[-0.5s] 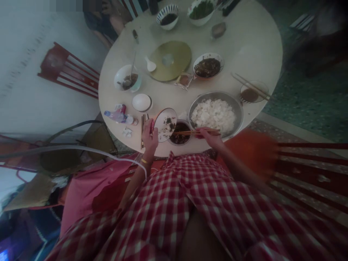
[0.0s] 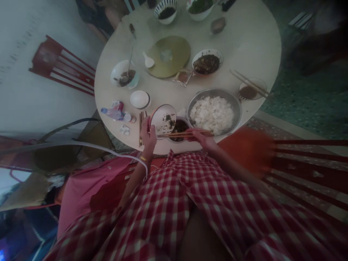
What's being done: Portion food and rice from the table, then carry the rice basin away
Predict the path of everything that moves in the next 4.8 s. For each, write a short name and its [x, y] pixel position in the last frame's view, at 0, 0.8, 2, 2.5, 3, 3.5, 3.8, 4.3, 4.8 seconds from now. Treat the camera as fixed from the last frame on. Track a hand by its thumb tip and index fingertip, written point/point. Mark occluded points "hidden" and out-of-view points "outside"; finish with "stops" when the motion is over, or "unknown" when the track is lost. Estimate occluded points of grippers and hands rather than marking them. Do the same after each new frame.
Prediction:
light wooden chopsticks: [185, 134] [185, 132] [197, 122] [200, 114] [198, 122] [192, 121] [195, 118] [198, 122] [198, 124]
left hand: [152, 126]/[149, 117] [153, 125]/[150, 116] [152, 125]/[149, 115] [149, 125]/[146, 114] [151, 126]/[149, 116] [152, 126]/[149, 116] [150, 125]/[147, 115] [143, 127]/[139, 115] [145, 126]/[141, 114]
right hand: [195, 130]/[191, 131] [193, 131]/[189, 131] [206, 115]/[203, 117] [209, 112]/[206, 114] [204, 115]/[202, 118] [199, 116]/[198, 119] [204, 114]/[201, 116] [208, 117]/[205, 120] [205, 118]/[203, 121]

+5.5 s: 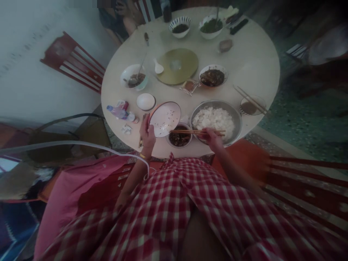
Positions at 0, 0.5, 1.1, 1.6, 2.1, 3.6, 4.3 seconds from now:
white dark-rimmed plate: [165, 119] [161, 119] [149, 115] [167, 99] [170, 98] stops
light wooden chopsticks: [197, 132] [202, 132] [197, 136] [200, 140] [194, 137] [200, 132] [204, 122]
small white patterned bowl: hidden hidden [157, 130] [157, 130] [157, 130] [157, 130] [159, 100]
left hand: [150, 126]/[148, 114] [147, 126]/[145, 115] [136, 118]/[138, 116] [165, 102]/[166, 101] [162, 106]/[164, 108] [159, 107]/[155, 103] [155, 106]/[157, 103]
right hand: [205, 126]/[203, 129] [208, 127]/[206, 130] [201, 134]/[198, 135] [211, 138]/[207, 139] [204, 135]/[201, 137] [210, 131]/[206, 134] [218, 124]/[214, 125]

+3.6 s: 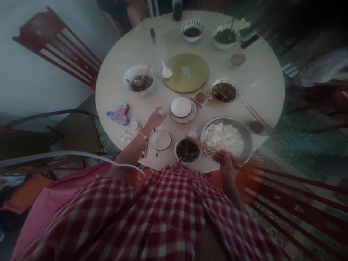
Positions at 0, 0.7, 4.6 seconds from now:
light wooden chopsticks: [213, 151] [219, 141] [258, 114]
small white patterned bowl: [160, 140] [169, 110] hidden
small white sauce bowl: [259, 126] [259, 126] [238, 124]
right hand: [225, 152]/[219, 153] [236, 147]/[229, 145] [247, 132]/[246, 137]

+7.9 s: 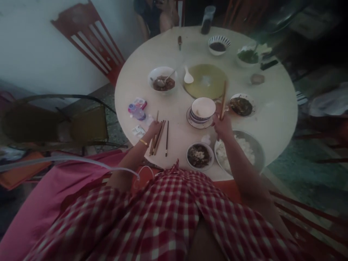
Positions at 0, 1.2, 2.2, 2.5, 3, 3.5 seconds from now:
light wooden chopsticks: [223, 104] [178, 142] [181, 135] [179, 137] [194, 142] [180, 132]
bunch of dark chopsticks: [159, 138] [157, 135] [159, 131] [162, 136] [172, 147] [162, 138]
left hand: [163, 123]/[161, 124] [164, 133]/[162, 131] [162, 127]/[162, 128] [170, 131]/[168, 133] [179, 148]/[178, 147] [172, 131]/[171, 130]
right hand: [212, 116]/[212, 114] [179, 153]/[177, 150] [181, 146]/[178, 143] [179, 147]/[177, 146] [189, 151]/[188, 150] [180, 144]/[177, 142]

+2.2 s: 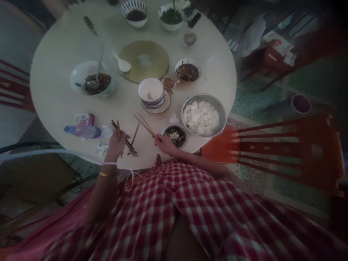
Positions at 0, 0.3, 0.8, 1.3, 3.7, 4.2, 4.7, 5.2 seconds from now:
light wooden chopsticks: [149, 129] [149, 132] [164, 129] [145, 127] hidden hidden hidden hidden
bunch of dark chopsticks: [123, 138] [130, 141] [148, 145] [125, 145] hidden [163, 154] [162, 153] [163, 151]
left hand: [126, 132]/[127, 133] [138, 131]/[138, 134] [157, 141]/[156, 141] [134, 132]/[136, 130] unknown
right hand: [155, 140]/[151, 138] [154, 141]/[152, 141] [164, 139]/[163, 139] [152, 138]/[148, 138] [228, 111]/[223, 114] [230, 124]/[226, 126] [226, 137]/[221, 139] [221, 144]/[218, 146]

